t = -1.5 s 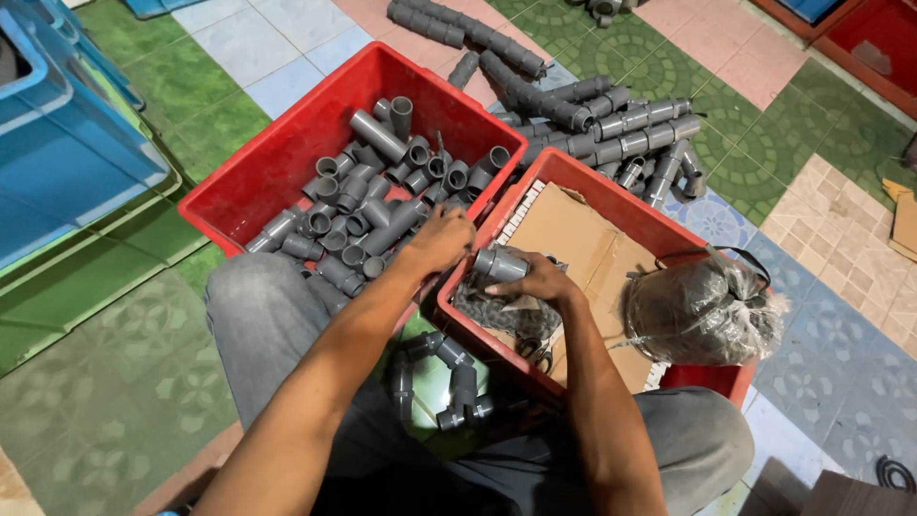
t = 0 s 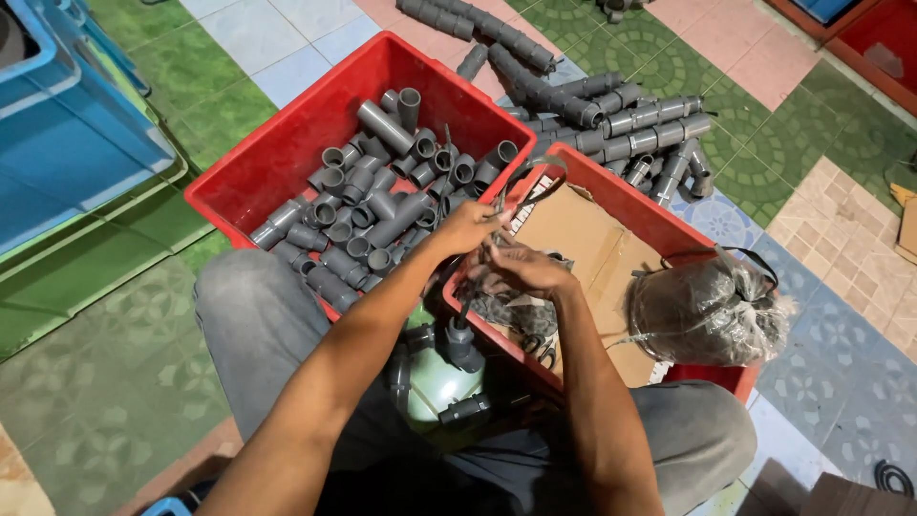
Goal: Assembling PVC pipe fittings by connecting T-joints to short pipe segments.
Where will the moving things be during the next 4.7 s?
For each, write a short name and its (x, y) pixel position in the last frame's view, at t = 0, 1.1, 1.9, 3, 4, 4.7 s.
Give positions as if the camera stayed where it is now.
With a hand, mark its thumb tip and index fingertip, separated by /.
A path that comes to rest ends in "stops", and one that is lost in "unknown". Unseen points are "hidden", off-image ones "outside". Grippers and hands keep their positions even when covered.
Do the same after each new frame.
dark flat strap: (527, 172) (487, 311) (459, 326) (459, 326) (497, 286) (500, 241)
gray PVC coupling: hidden hidden hidden (418, 220) (448, 230) (453, 231)
left hand: (507, 222)/(498, 240) (387, 233)/(373, 236) (381, 246)/(376, 254) (400, 225)/(410, 200) (436, 243)/(447, 213) (441, 241)/(452, 213)
right hand: (499, 243)/(488, 253) (495, 271)/(504, 260) (426, 230)/(429, 229) (410, 223)/(424, 204) (519, 263)/(514, 257) (518, 251)/(515, 243)

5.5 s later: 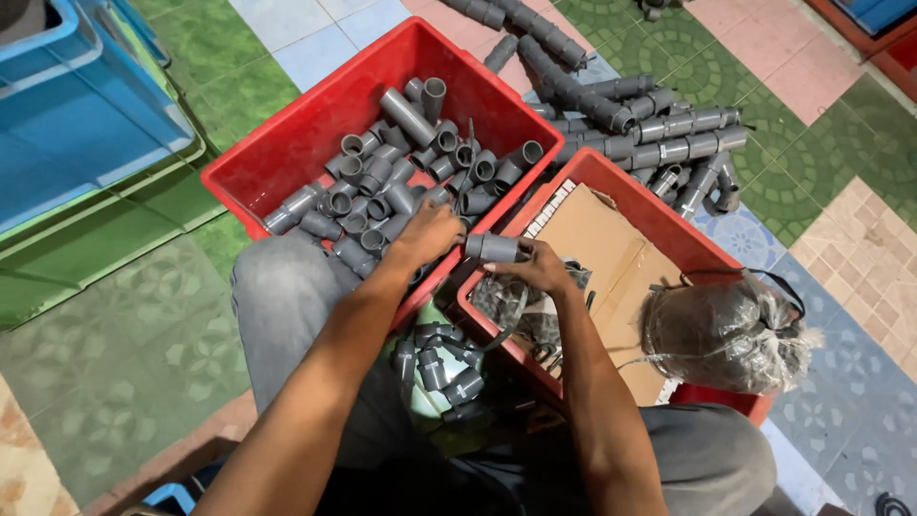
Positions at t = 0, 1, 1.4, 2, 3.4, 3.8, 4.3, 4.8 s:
dark flat strap: (513, 315) (502, 230) (508, 205) (525, 207) (527, 190) (527, 190) (527, 190) (523, 220)
gray PVC coupling: hidden hidden hidden hidden hidden (374, 246) (435, 211) (461, 226)
left hand: (460, 243)/(457, 240) (489, 239)/(487, 244) (465, 204)/(460, 215) (355, 245)/(343, 244) (347, 260)/(339, 254) (374, 271)/(370, 251) (450, 228)/(435, 210) (482, 227)/(457, 217)
right hand: (482, 272)/(496, 258) (506, 221)/(506, 243) (529, 232)/(519, 235) (512, 239)/(559, 212) (347, 262)/(374, 259) (360, 251)/(385, 252) (439, 182)/(451, 192) (527, 227)/(527, 225)

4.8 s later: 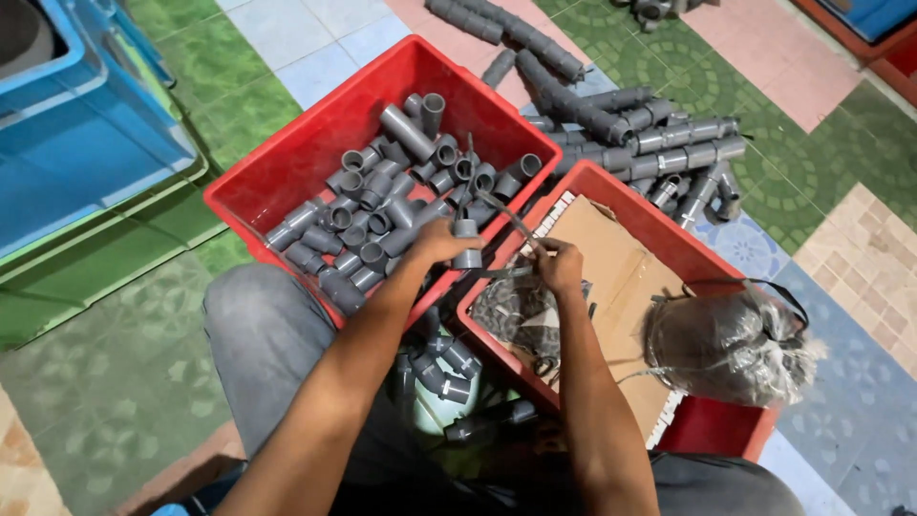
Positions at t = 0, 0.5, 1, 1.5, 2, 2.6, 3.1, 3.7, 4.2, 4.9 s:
dark flat strap: (527, 236) (524, 247) (522, 259) (517, 266) (465, 273) (493, 262) (501, 232) (503, 232) (504, 246) (523, 239)
gray PVC coupling: (466, 245) (481, 252) (464, 244) (494, 262) (500, 267) hidden hidden hidden hidden hidden
left hand: (487, 246)/(462, 235) (489, 265)/(477, 224) (452, 262)/(459, 230) (478, 282)/(489, 245) (455, 257)/(454, 255) (512, 224)/(513, 225) (495, 263)/(490, 270) (502, 243)/(497, 252) (513, 236)/(506, 233) (501, 292)/(493, 272)
right hand: (532, 244)/(532, 242) (530, 258)/(527, 245) (535, 270)/(536, 264) (487, 286)/(499, 261) (481, 283)/(495, 271) (480, 285)/(483, 309) (521, 231)/(530, 217) (469, 276)/(466, 285) (484, 254)/(481, 283) (504, 247)/(497, 269)

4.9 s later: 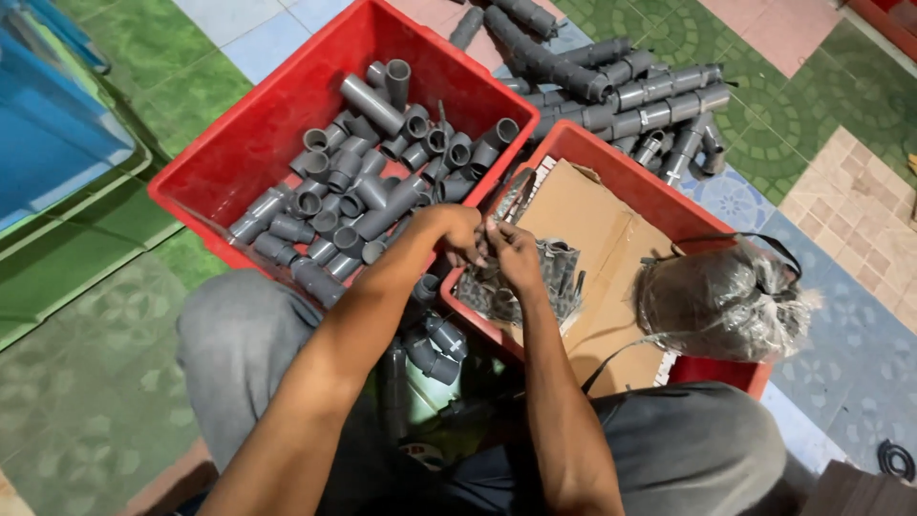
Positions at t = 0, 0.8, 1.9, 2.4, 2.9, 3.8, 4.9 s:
dark flat strap: (504, 208) (510, 212) (460, 206) (483, 212) (483, 212) (489, 200) (508, 180)
string of gray PVC fittings: (433, 347) (429, 353) (402, 344) (420, 353) stops
gray PVC coupling: hidden hidden hidden hidden (364, 282) (401, 232) (476, 239)
left hand: (485, 266)/(475, 245) (489, 240)/(485, 243) (411, 218)/(407, 221) (333, 259)/(335, 265) (339, 263)/(336, 261) (406, 247)/(393, 224) (461, 260)/(475, 221)
right hand: (483, 218)/(477, 242) (511, 267)/(559, 241) (411, 207)/(411, 198) (350, 307)/(359, 290) (346, 274)/(366, 265) (405, 213)/(408, 219) (489, 208)/(486, 200)

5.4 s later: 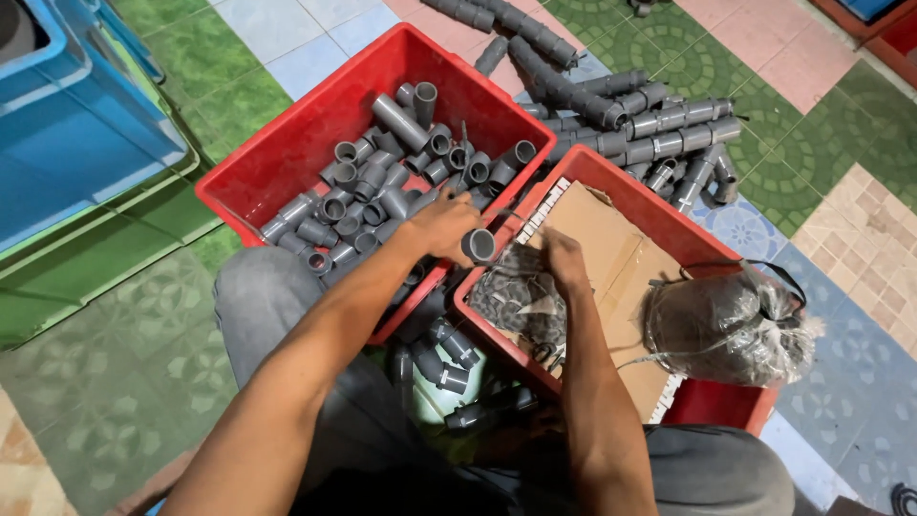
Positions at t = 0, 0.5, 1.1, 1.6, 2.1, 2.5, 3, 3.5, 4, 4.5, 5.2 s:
dark flat strap: (519, 222) (502, 232) (505, 237) (494, 235) (493, 247) (494, 234) (487, 242) (481, 241) (494, 243) (479, 241) (454, 239)
gray PVC coupling: (477, 245) (484, 259) (458, 236) (454, 238) (452, 232) (454, 239) (450, 236) (448, 241) (448, 238) (463, 242) hidden
left hand: (468, 266)/(474, 235) (472, 282)/(474, 247) (451, 255)/(458, 219) (450, 257)/(459, 223) (449, 252)/(455, 217) (448, 257)/(458, 223) (447, 255)/(453, 221) (445, 264)/(451, 227) (443, 263)/(449, 224) (450, 267)/(463, 223) (462, 199)/(479, 192)
right hand: (545, 227)/(539, 245) (508, 231)/(503, 223) (522, 242)/(520, 238) (503, 235)/(502, 224) (511, 240)/(507, 242) (503, 229)/(508, 228) (501, 238)/(505, 236) (491, 245)/(485, 236) (481, 248)/(489, 250) (450, 256)/(463, 243) (447, 266)/(444, 278)

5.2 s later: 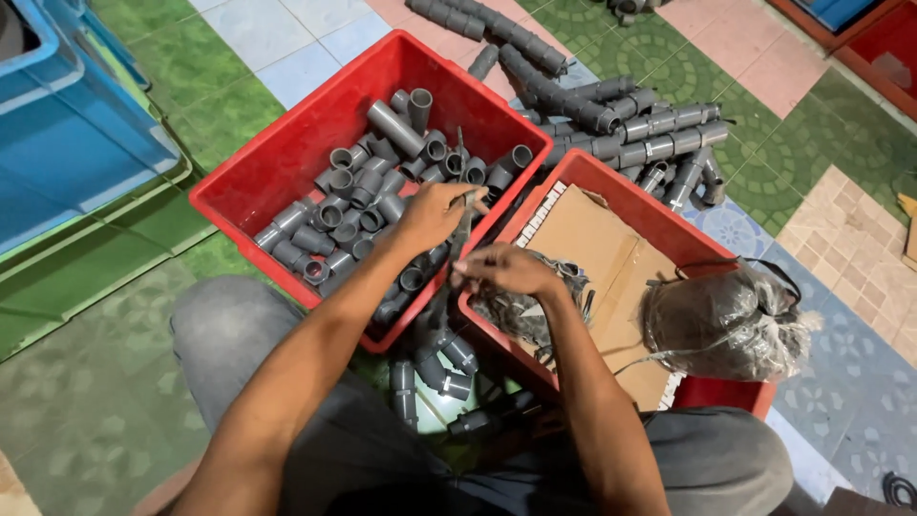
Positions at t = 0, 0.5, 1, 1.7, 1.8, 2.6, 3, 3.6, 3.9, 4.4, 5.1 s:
dark flat strap: (458, 244) (518, 262) (608, 401) (659, 331) (625, 321) (664, 312) (675, 286) (732, 378) (785, 418) (803, 386) (606, 277)
string of gray PVC fittings: (437, 361) (451, 378) (482, 405) (512, 429) (513, 420) (512, 421) (518, 437) outside outside outside (508, 440)
left hand: (471, 203)/(487, 195) (509, 263)/(513, 255) (574, 354)/(548, 364) (630, 369)/(594, 389) (631, 352)/(588, 366) (599, 298)/(576, 330) (552, 293)/(536, 297) (576, 304)/(548, 329) (621, 353)/(587, 383) (630, 337)/(606, 366) (587, 281)/(574, 310)
right hand: (456, 270)/(452, 283) (497, 284)/(504, 310) (602, 367)/(625, 401) (689, 322)/(650, 315) (597, 360)/(604, 337) (648, 331)/(619, 355) (678, 309)/(646, 338) (786, 367)/(752, 416) outside/(822, 430) outside/(909, 381) (643, 301)/(638, 324)

